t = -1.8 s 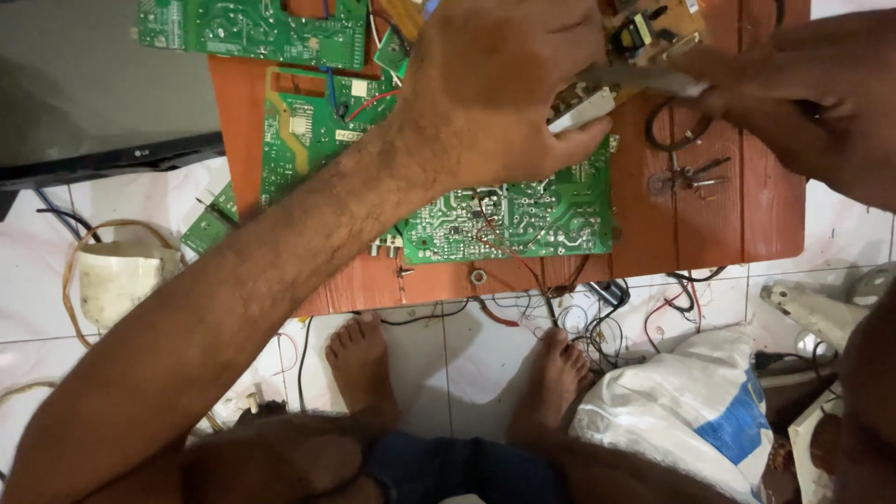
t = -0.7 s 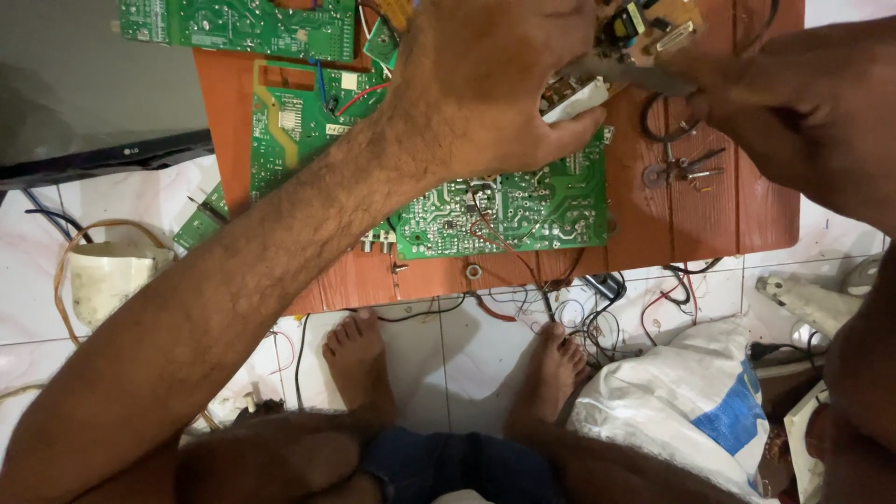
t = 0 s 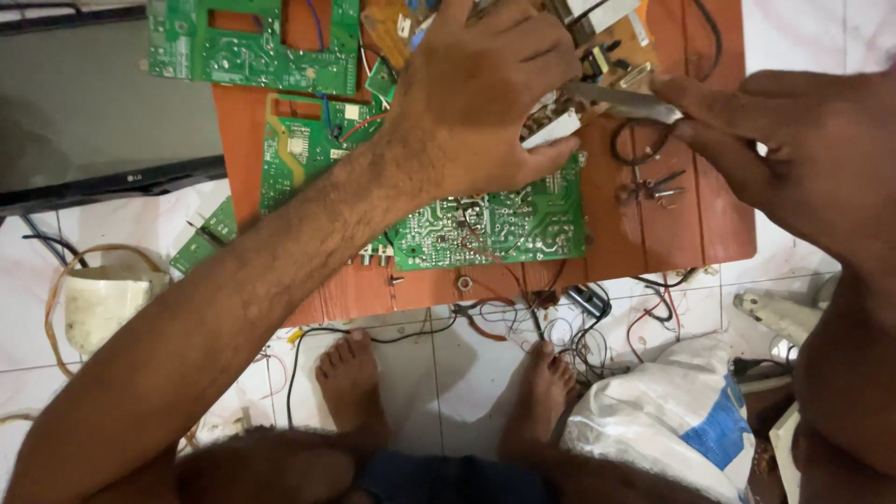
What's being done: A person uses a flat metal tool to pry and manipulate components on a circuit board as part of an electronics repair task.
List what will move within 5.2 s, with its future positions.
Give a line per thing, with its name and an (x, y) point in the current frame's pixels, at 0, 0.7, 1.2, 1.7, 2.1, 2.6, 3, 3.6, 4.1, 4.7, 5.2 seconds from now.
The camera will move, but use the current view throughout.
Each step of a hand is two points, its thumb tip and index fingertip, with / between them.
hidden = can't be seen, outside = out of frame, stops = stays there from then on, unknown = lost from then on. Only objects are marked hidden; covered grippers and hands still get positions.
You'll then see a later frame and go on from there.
left hand: (570, 130)/(570, 70) (564, 141)/(576, 61) (568, 129)/(565, 79) (563, 131)/(573, 72) (567, 137)/(559, 76) (570, 132)/(568, 77) (573, 131)/(567, 78) (568, 132)/(567, 84) (571, 131)/(563, 82) (565, 132)/(558, 88) (565, 131)/(559, 76)
right hand: (692, 124)/(670, 82) (694, 127)/(675, 93) (695, 127)/(671, 101) (684, 124)/(656, 93) (680, 115)/(656, 84) (696, 117)/(671, 87) (686, 119)/(654, 88) (690, 125)/(658, 90) (690, 123)/(656, 88) (680, 119)/(658, 95) (671, 122)/(660, 115)

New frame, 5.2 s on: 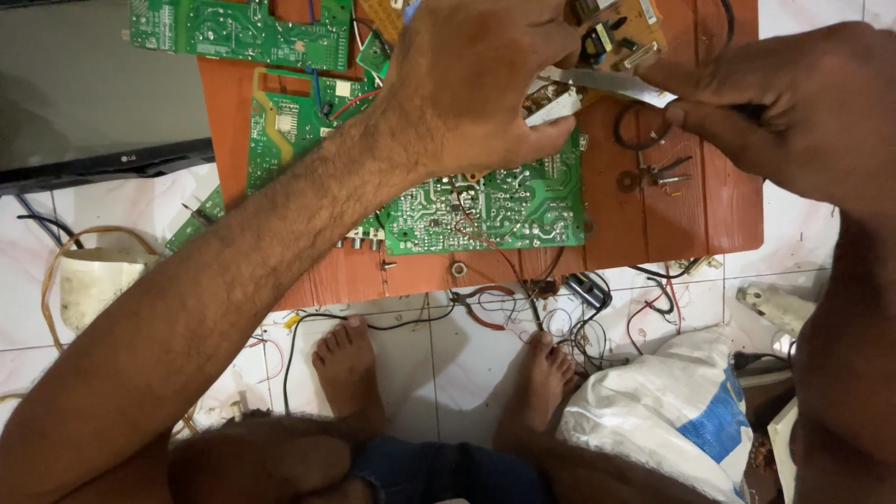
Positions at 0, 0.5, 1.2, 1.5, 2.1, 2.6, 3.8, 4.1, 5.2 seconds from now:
flat metal knife: (641, 90) (632, 92) (658, 104) (659, 106) (645, 107) (666, 100) (661, 100) (650, 101) (672, 104)
brown circuit board: (521, 22) (523, 18) (516, 31) (516, 34) (526, 37) (524, 37) (525, 40) (525, 39) (528, 46)
left hand: (570, 113)/(566, 53) (567, 107)/(546, 72) (573, 120)/(574, 65) (571, 123)/(579, 74) (573, 125)/(573, 72) (576, 121)/(579, 65) (571, 123)/(561, 86) stops
right hand: (681, 106)/(671, 98) (678, 117)/(656, 80) (702, 124)/(679, 87) (700, 126)/(679, 91) (687, 128)/(661, 94) (707, 126)/(680, 90) (701, 123)/(668, 82) (686, 124)/(664, 100) (714, 128)/(674, 89)

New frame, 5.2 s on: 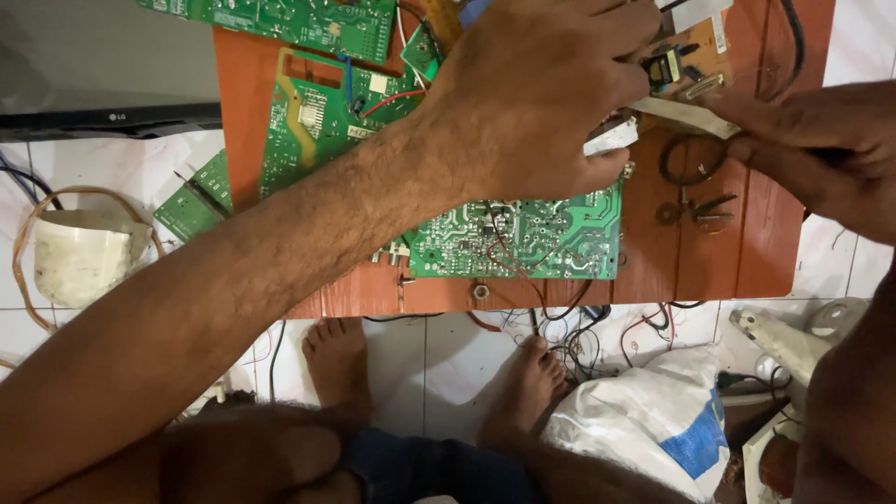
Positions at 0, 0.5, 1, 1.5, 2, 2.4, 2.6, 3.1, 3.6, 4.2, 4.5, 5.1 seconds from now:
flat metal knife: (707, 120) (702, 117) (730, 119) (725, 126) (718, 130) (717, 126) (717, 135) (719, 136) (727, 131) (719, 143) stops
brown circuit board: (585, 45) (583, 47) (588, 45) (587, 45) (587, 50) (586, 47) (582, 42) (574, 19) (576, 8) (577, 10) (574, 11) (575, 18)
left hand: (621, 130)/(615, 98) (621, 128)/(611, 97) (628, 129)/(648, 73) (622, 135)/(638, 88) (609, 132)/(627, 93) (616, 140)/(629, 88) (626, 141)/(631, 84) (623, 136)/(649, 61) (620, 143)/(639, 73) (627, 124)/(622, 81) (623, 127)/(616, 90) (624, 127)/(612, 88)
right hand: (746, 150)/(713, 105) (747, 147)/(709, 107) (779, 152)/(755, 112) (755, 156)/(744, 132) (748, 165)/(727, 115) (750, 161)/(728, 110) (751, 173)/(741, 144) (766, 168)/(744, 131) (773, 167)/(736, 110) (757, 178)/(739, 136) (764, 173)/(740, 117) (769, 179)/(733, 118)

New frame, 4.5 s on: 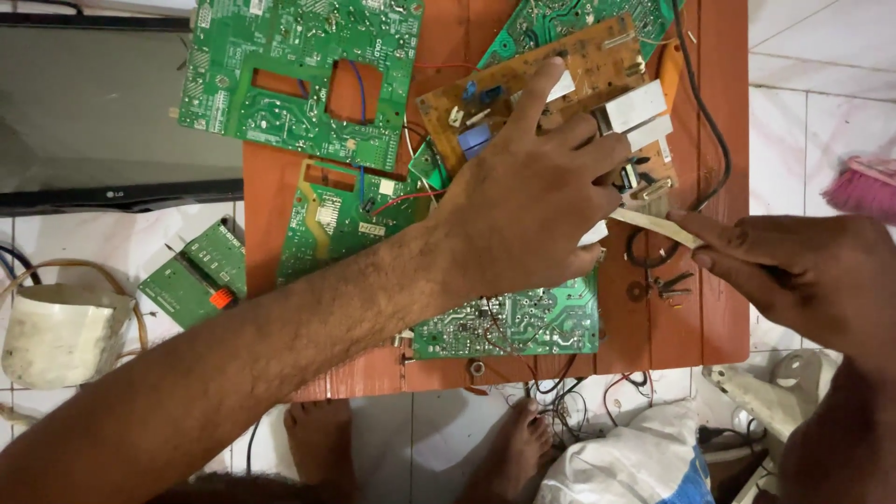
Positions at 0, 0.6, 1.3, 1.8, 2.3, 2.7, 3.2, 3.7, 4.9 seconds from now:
right hand: (710, 264)/(688, 218) (714, 267)/(682, 217) (720, 252)/(691, 211) (714, 253)/(691, 215) (708, 249)/(695, 221) (715, 251)/(693, 213) (721, 253)/(693, 211) (721, 253)/(692, 211) (709, 234)/(696, 208)

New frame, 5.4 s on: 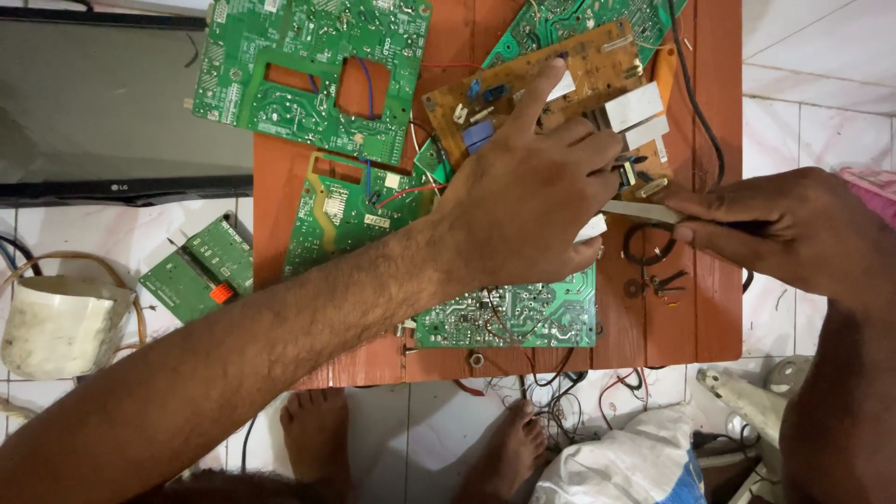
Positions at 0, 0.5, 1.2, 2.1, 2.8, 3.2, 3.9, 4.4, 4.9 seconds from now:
flat metal knife: (659, 214) (661, 209) (662, 214) (695, 242) (662, 230) (644, 224) (643, 226) (646, 223) (650, 227)
left hand: (593, 222)/(591, 178) (593, 217)/(590, 175) (593, 220)/(587, 176) (559, 231)/(609, 179) (571, 229)/(609, 153) (576, 228)/(599, 157) (579, 219)/(588, 173) (576, 217)/(594, 175) (575, 219)/(592, 181)
right hand: (699, 243)/(681, 207) (697, 237)/(677, 205) (692, 240)/(676, 207) (736, 270)/(735, 241) (697, 268)/(696, 220) (685, 265)/(675, 214) (677, 274)/(666, 221) (688, 264)/(680, 222) (689, 259)/(676, 212)

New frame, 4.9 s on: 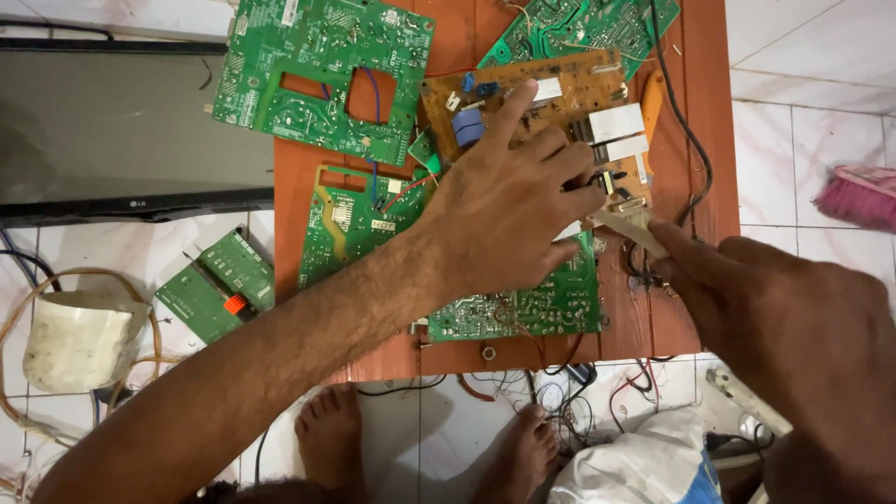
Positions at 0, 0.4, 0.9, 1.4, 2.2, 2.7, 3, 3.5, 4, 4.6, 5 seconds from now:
flat metal knife: (644, 239) (637, 234) (638, 235) (650, 229) (634, 227) (631, 228) (635, 229) (636, 229) (629, 225) (618, 227) (625, 226)
left hand: (570, 234)/(584, 196) (564, 233)/(580, 194) (575, 246)/(584, 183) (584, 250)/(587, 187) (580, 247)/(587, 186) (578, 249)/(586, 187) (579, 251)/(584, 187) (588, 253)/(580, 188) stops
right hand: (683, 271)/(669, 225) (675, 265)/(662, 239) (684, 271)/(667, 233) (693, 259)/(682, 238) (667, 258)/(656, 216) (670, 260)/(656, 223) (678, 254)/(659, 227) (669, 260)/(667, 241) (661, 259)/(650, 216) (646, 259)/(633, 217) (667, 261)/(639, 205)

